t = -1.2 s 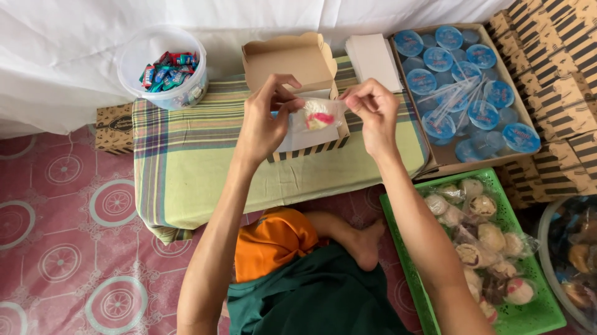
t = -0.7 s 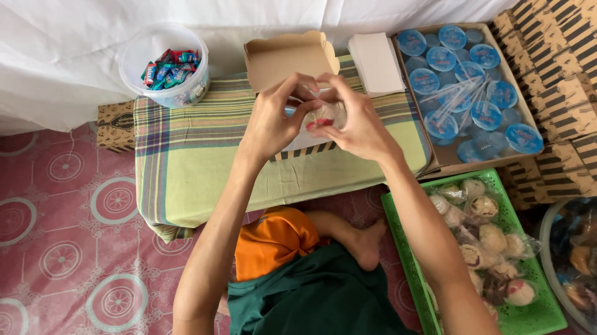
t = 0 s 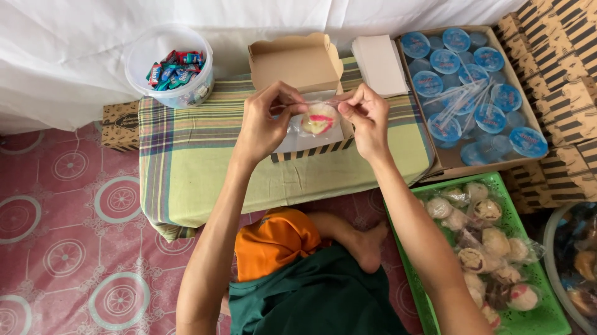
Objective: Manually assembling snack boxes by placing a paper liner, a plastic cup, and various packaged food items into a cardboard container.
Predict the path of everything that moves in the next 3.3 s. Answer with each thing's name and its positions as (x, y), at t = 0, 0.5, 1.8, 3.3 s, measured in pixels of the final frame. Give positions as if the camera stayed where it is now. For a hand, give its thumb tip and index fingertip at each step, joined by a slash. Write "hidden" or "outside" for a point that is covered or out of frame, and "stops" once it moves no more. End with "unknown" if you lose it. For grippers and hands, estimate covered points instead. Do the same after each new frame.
wrapped white and pink cake: (319, 119) (325, 113) (315, 116) (317, 137)
left hand: (305, 106)/(303, 103) (322, 105)/(319, 92) (301, 107)/(300, 106) (299, 129)/(290, 130)
right hand: (338, 101)/(350, 110) (309, 117)/(313, 104) (325, 89)/(332, 94) (331, 126)/(335, 128)

